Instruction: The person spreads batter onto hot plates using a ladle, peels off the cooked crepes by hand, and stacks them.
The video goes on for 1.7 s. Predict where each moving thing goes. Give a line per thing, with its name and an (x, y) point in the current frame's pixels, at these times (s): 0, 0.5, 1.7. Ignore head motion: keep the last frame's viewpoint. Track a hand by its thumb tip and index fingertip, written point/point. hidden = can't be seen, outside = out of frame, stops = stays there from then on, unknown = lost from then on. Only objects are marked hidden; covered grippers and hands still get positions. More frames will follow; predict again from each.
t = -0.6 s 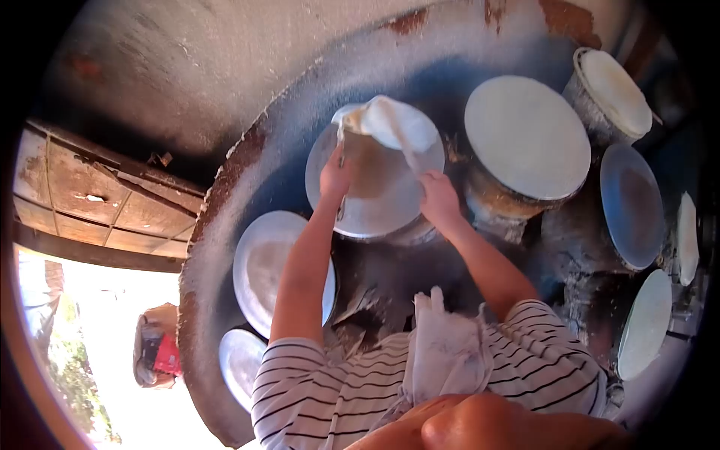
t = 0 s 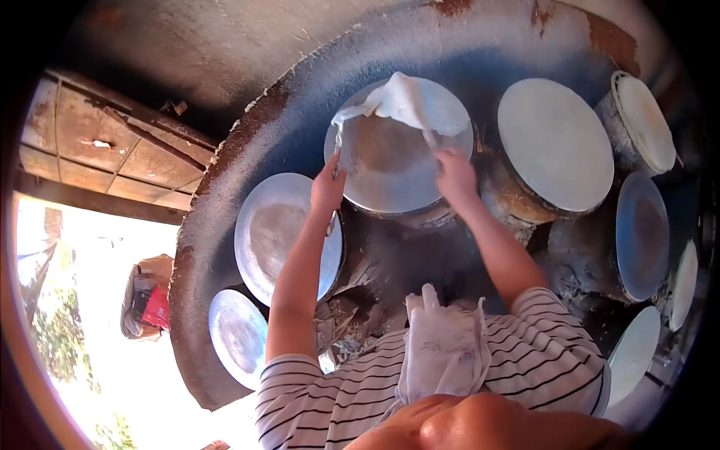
thin white crepe: (403, 103) (378, 99) (394, 128)
metal ladle: (336, 166) (345, 179) (348, 194)
long flat spatula: (424, 126) (409, 120) (404, 109)
left hand: (346, 171)/(338, 154) (358, 180)/(344, 167) (387, 216)/(354, 210)
right hand: (446, 169)/(438, 155) (443, 140)/(431, 134) (444, 108)/(428, 104)

